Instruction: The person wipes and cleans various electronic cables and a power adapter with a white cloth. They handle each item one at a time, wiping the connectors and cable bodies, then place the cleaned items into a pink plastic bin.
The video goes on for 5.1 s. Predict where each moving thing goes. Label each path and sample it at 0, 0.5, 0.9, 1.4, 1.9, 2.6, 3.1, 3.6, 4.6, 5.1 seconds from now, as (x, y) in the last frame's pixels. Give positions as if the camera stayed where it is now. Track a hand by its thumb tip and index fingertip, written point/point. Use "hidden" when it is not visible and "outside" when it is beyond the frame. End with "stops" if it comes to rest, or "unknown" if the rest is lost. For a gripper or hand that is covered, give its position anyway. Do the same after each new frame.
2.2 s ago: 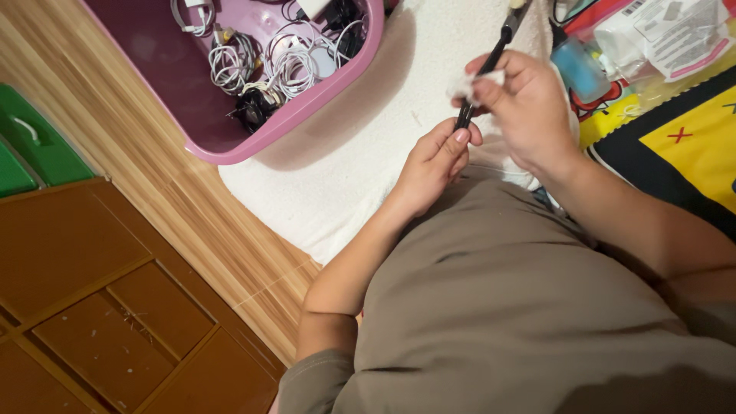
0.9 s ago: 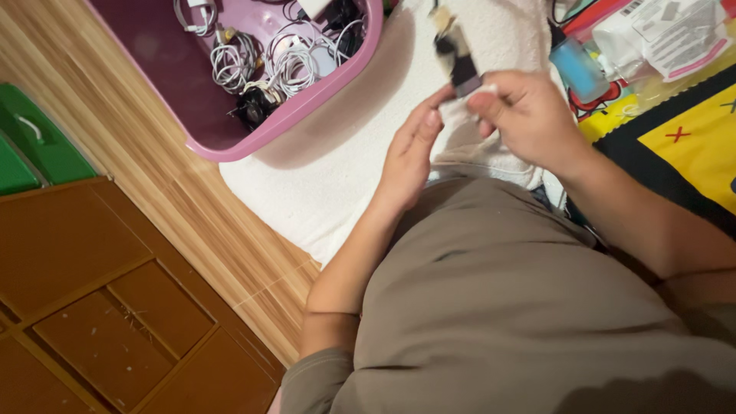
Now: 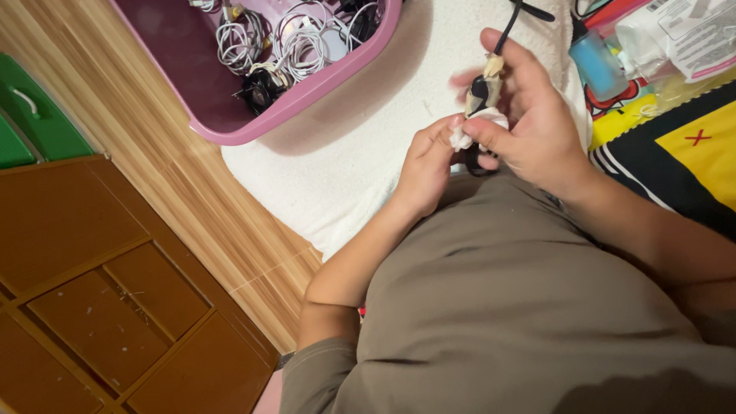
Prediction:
black USB cable with taped splitter: (483, 94) (494, 101) (483, 98) (490, 96) (496, 109) (493, 107) (487, 88) (501, 107) (508, 99) (509, 63)
small white wiping cloth: (475, 127) (481, 108) (481, 127) (520, 80) (559, 85) (550, 105) (524, 93) (521, 128) (519, 102) (530, 73)
left hand: (452, 120)/(484, 122) (470, 129)/(496, 130) (457, 122)/(485, 131) (466, 130)/(494, 109) (486, 149)/(477, 99) (479, 148)/(464, 105) (465, 136)/(468, 99) (485, 153)/(475, 113) (488, 144)/(472, 112) (482, 143)/(497, 132)
right hand: (465, 127)/(488, 35) (483, 100)/(481, 88) (481, 126)/(464, 72) (537, 58)/(509, 37) (536, 86)/(542, 65) (544, 75)/(540, 73) (528, 83)/(546, 56) (503, 121)/(492, 92) (500, 106)/(495, 92) (510, 96)/(495, 47)

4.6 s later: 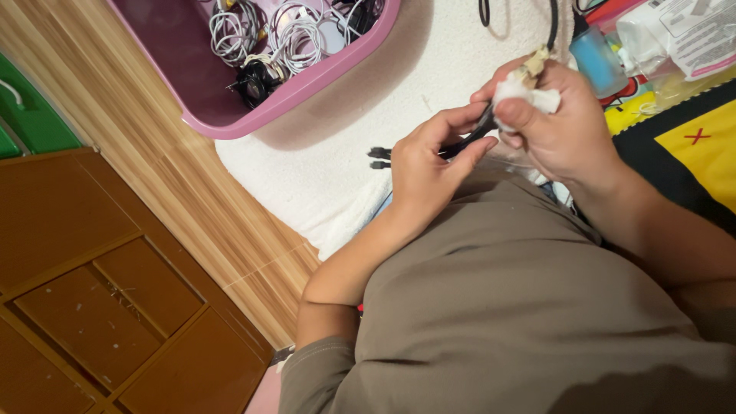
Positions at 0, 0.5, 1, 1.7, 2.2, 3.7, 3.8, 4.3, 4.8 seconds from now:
black USB cable with taped splitter: (512, 94) (514, 58) (510, 55) (466, 104) (457, 112) (493, 106) (490, 107) (489, 118) (488, 95)
small white wiping cloth: (523, 98) (536, 67) (568, 49) (492, 114) (515, 90) (524, 66) (520, 73) (498, 84) (477, 110)
left hand: (491, 140)/(475, 107) (484, 138)/(499, 128) (481, 138)/(498, 119) (467, 123)/(465, 72) (482, 139)/(461, 72) (476, 125)/(485, 137) (472, 124)/(482, 141) (482, 133)/(486, 149) (482, 133)/(479, 134)
right hand: (505, 101)/(499, 87) (515, 91)/(500, 40) (583, 30)/(518, 9) (471, 115)/(469, 74) (512, 82)/(530, 63) (530, 70)/(539, 46) (520, 67)/(524, 50) (507, 90)/(515, 68) (475, 116)/(463, 112)

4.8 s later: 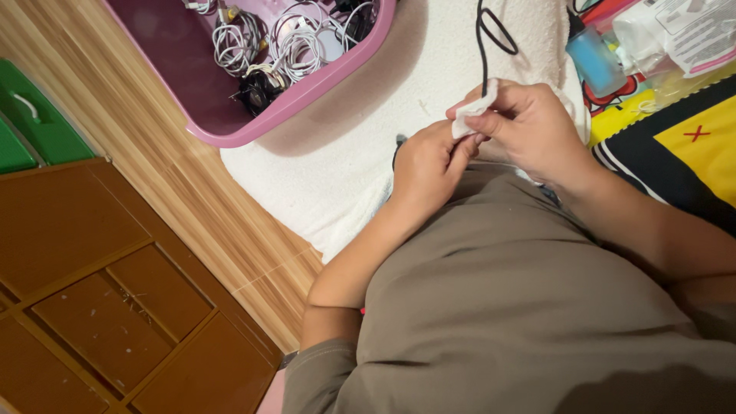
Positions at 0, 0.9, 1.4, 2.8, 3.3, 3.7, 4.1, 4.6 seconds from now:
black USB cable with taped splitter: (483, 98) (490, 93) (509, 89) (475, 108) (493, 86) (486, 97) (484, 57) (447, 17)
small white wiping cloth: (473, 113) (484, 98) (579, 24) (507, 72) (580, 15) (551, 34) (490, 47) outside
left hand: (478, 135)/(476, 136) (466, 124)/(476, 143) (464, 127)/(471, 148) (459, 125)/(467, 140) (453, 120)/(462, 135) (460, 131)/(460, 95) (464, 74)/(470, 86) (415, 71)/(427, 85)
right hand: (471, 119)/(459, 115) (489, 101)/(470, 95) (579, 22)/(570, 31) (514, 71)/(495, 67) (566, 27)/(559, 20) (542, 39)/(522, 39) (485, 58)/(466, 56) outside

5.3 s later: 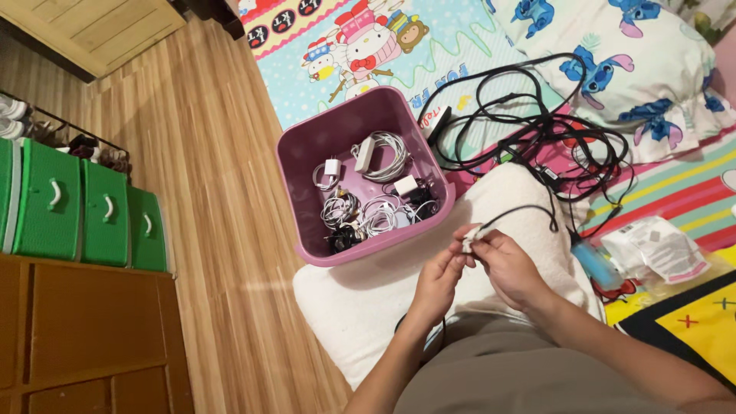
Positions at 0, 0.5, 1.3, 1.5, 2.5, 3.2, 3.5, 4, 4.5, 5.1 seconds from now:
black USB cable with taped splitter: (477, 232) (479, 241) (485, 247) (491, 244) (477, 257) (484, 252) (483, 253) (488, 249) (497, 266) (483, 258)
small white wiping cloth: (473, 238) (533, 198) (500, 219) (525, 201) (500, 224) (499, 231) (487, 242) (537, 198) (517, 203) (523, 217)
left hand: (462, 255)/(472, 264) (454, 264)/(458, 275) (483, 256)/(484, 276) (477, 265)/(476, 287) (467, 271)/(467, 292) (480, 276)/(485, 254) (480, 266)/(489, 271) (468, 275)/(475, 291) (466, 270)/(473, 286) (466, 276)/(471, 293)
right hand: (476, 242)/(462, 236) (525, 203)/(515, 197) (501, 225)/(488, 225) (523, 208)/(513, 205) (500, 229)/(489, 225) (494, 237)/(482, 232) (484, 248)/(471, 246) (526, 208)/(519, 203) (522, 209)/(502, 203) (519, 225)/(509, 223)

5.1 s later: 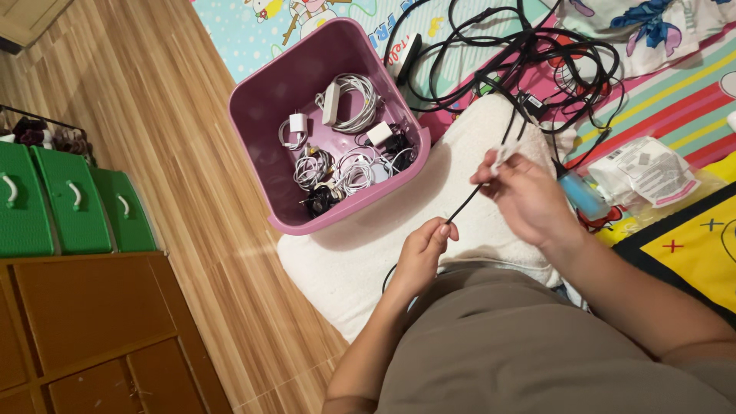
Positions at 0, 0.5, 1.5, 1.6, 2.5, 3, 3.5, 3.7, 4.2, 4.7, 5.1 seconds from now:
black USB cable with taped splitter: (465, 204) (484, 209) (481, 193) (482, 194) (465, 206) (471, 201) (462, 206) (469, 200) (486, 203) (470, 199) (467, 205)
small white wiping cloth: (505, 154) (537, 133) (544, 117) (545, 116) (507, 151) (505, 158) (493, 165) (517, 142) (544, 125) (492, 168) (476, 176)
left hand: (447, 226)/(454, 242) (466, 238)/(468, 226) (447, 231)/(451, 252) (447, 230)/(453, 250) (449, 228)/(455, 243) (460, 221)/(470, 218) (457, 215)/(468, 230) (450, 227)/(459, 243) (459, 241)/(465, 230) (463, 209)/(472, 224) (467, 220)/(477, 219)
right hand: (501, 163)/(490, 162) (528, 144)/(517, 146) (535, 130)/(527, 127) (538, 124)/(527, 124) (500, 161)/(487, 161) (492, 165)/(482, 165) (485, 176)/(473, 174) (507, 153)/(496, 152) (535, 134)/(523, 133) (485, 178)/(475, 171) (475, 183)/(465, 181)

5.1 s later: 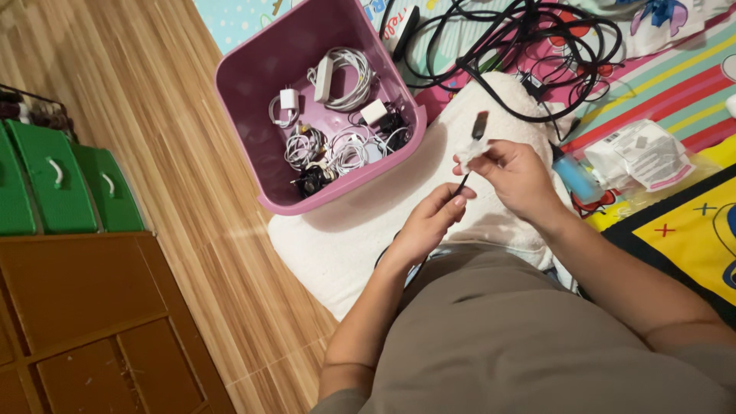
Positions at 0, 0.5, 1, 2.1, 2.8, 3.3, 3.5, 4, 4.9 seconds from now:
black USB cable with taped splitter: (462, 184) (434, 190) (429, 207) (455, 191) (457, 209) (430, 220) (426, 224) (426, 236) (443, 214)
small white wiping cloth: (473, 153) (491, 157) (491, 163) (491, 163) (491, 163) (491, 163) (491, 163) (491, 163) hidden
left hand: (462, 200)/(472, 198) (431, 189)/(447, 190) (433, 184)/(445, 176) (333, 157)/(358, 151) (436, 201)/(450, 210) (408, 178)/(429, 181) (408, 174)/(426, 183) (412, 180)/(423, 193) (410, 184)/(429, 195)
right hand: (471, 161)/(461, 159) (504, 156)/(500, 147) (442, 230)/(431, 228) (555, 139)/(555, 157) (510, 152)/(485, 150) (447, 232)/(433, 220) (438, 241)/(430, 227) (444, 206)/(444, 168) (473, 160)/(460, 163)

